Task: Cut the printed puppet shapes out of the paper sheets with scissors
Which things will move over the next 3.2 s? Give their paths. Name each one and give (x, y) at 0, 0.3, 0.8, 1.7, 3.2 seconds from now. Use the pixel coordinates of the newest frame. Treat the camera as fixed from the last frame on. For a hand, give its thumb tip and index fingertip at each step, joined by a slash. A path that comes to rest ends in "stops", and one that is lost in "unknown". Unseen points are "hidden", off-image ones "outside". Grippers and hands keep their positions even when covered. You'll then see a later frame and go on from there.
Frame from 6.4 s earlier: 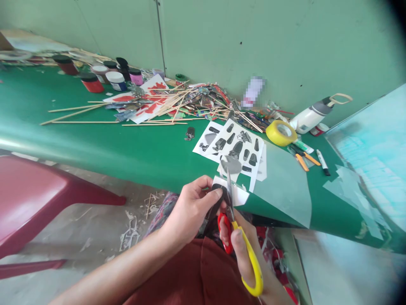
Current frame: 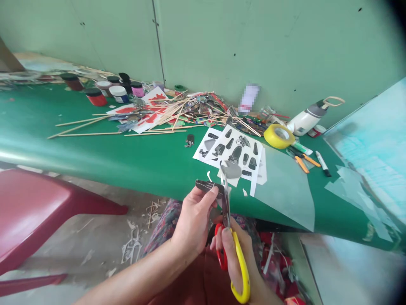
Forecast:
black printed paper puppet piece: (212, 188) (211, 190) (216, 192) (216, 193) (218, 195)
left hand: (218, 187)/(215, 192) (219, 189)/(216, 195) (223, 193)/(221, 199) (224, 193)/(225, 196) (227, 195)/(227, 197)
right hand: (223, 230)/(219, 242) (224, 234)/(217, 239) (228, 236)/(220, 236) (230, 233)/(220, 232) (232, 231)/(223, 240)

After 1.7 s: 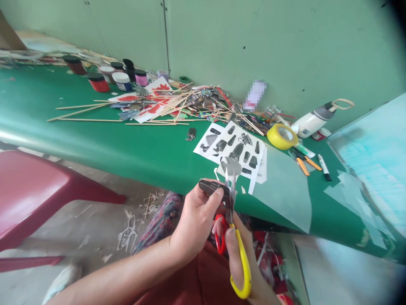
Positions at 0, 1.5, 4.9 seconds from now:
left hand: (223, 188)/(224, 191) (226, 190)/(226, 193) (221, 191)/(218, 199)
right hand: (226, 229)/(216, 227) (228, 227)/(218, 234) (228, 229)/(218, 242)

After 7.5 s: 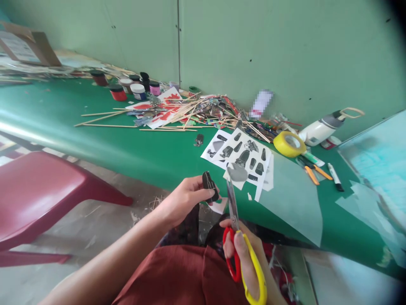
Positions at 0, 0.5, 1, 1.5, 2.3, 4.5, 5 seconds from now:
scissors with red and yellow handles: (237, 230) (255, 218) (272, 172) (270, 169) (269, 166) (272, 167) (272, 167)
black printed paper puppet piece: (211, 186) (206, 184) (203, 140) (200, 142) (198, 139) (200, 136) (199, 136)
left hand: (218, 191)/(220, 193) (211, 191)/(212, 194) (208, 147)/(204, 146) (204, 147)/(201, 148) (203, 143)/(199, 144) stops
right hand: (231, 229)/(221, 226) (243, 215)/(246, 206) (269, 173)/(275, 169) (269, 168)/(275, 168) (268, 167)/(273, 164) unknown

